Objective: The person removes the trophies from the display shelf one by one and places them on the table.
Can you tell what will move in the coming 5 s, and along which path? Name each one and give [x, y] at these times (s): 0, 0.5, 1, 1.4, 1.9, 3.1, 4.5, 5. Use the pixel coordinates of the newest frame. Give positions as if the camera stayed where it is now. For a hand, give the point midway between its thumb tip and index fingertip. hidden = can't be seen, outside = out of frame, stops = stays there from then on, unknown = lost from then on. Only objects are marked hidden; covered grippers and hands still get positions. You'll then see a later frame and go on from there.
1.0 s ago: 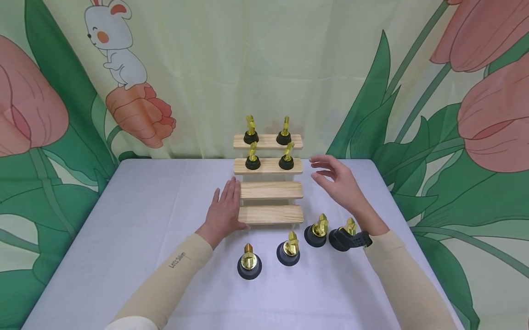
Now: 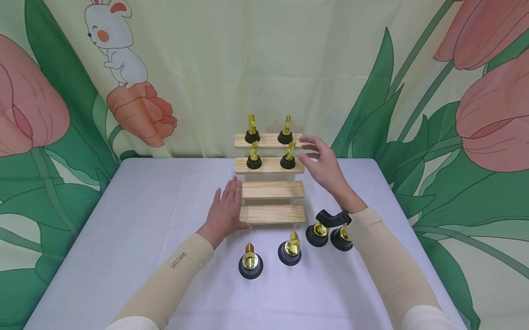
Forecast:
small gold trophy with black base: [288, 157] [288, 157] [288, 158] [290, 159] [292, 159] [315, 167] [321, 190] [319, 196]
right hand: [302, 147] [292, 145] [290, 146] [292, 146] [295, 146] [321, 155] [325, 178] [321, 187]

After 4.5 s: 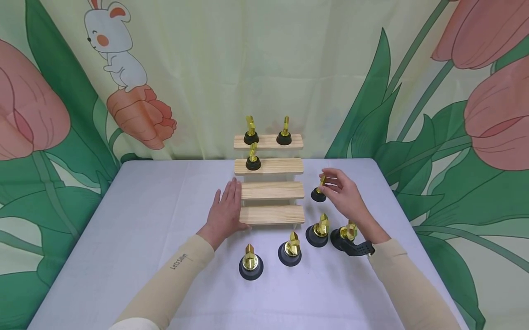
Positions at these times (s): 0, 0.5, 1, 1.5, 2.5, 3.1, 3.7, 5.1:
small gold trophy with black base: [320, 190] [318, 196] [314, 199] [312, 203] stops
right hand: [324, 178] [320, 187] [316, 191] [314, 195] [316, 195] [318, 179] [305, 164] [257, 148]

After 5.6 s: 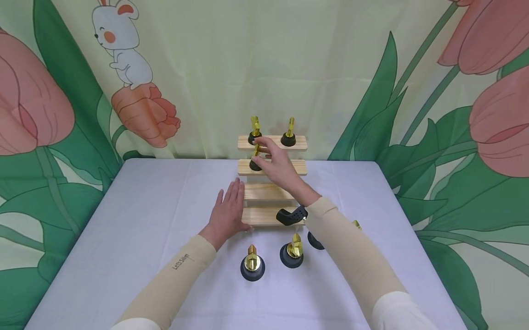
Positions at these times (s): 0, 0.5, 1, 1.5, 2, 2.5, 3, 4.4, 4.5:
small gold trophy with black base: [256, 159] [259, 161] [262, 161] [270, 162] [283, 164] [296, 167] [309, 169] [330, 184] [332, 186]
right hand: [255, 149] [258, 150] [261, 148] [270, 150] [285, 153] [300, 156] [314, 156] [338, 172] [339, 174]

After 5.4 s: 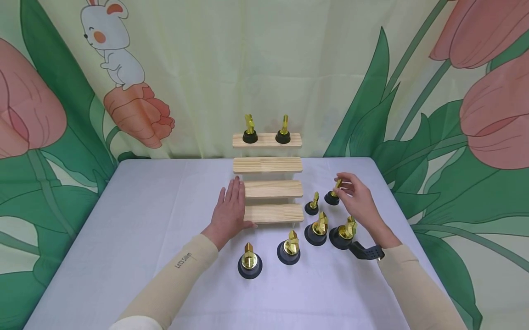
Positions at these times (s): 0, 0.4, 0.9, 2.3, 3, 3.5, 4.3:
small gold trophy with black base: [333, 193] [334, 199] [333, 203] [333, 209] stops
right hand: [339, 182] [338, 188] [337, 192] [337, 189] [328, 166] [317, 148] [301, 131]

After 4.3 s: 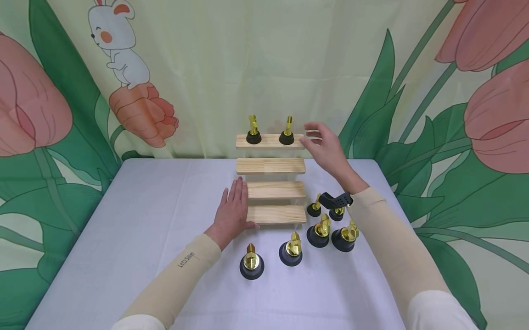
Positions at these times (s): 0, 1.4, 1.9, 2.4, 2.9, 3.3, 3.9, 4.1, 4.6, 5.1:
small gold trophy with black base: [287, 132] [287, 133] [287, 133] [291, 134] [298, 135] [303, 134] [313, 137] [315, 137] [320, 143] [321, 149]
right hand: [305, 132] [288, 121] [291, 122] [294, 121] [301, 121] [307, 121] [318, 123] [321, 124] [325, 128] [325, 137]

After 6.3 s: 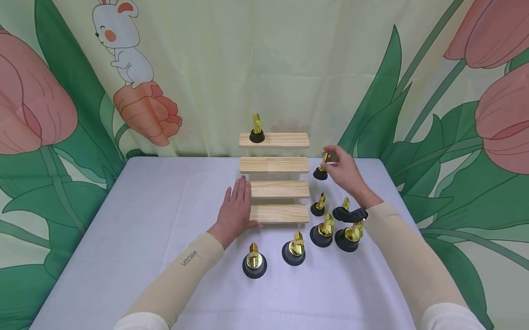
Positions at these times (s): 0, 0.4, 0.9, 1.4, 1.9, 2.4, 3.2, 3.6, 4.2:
small gold trophy with black base: [322, 168] [321, 172] [318, 179] [318, 182] stops
right hand: [326, 156] [325, 161] [321, 168] [321, 172] [320, 175] [320, 178] [324, 170] [326, 159] [323, 144]

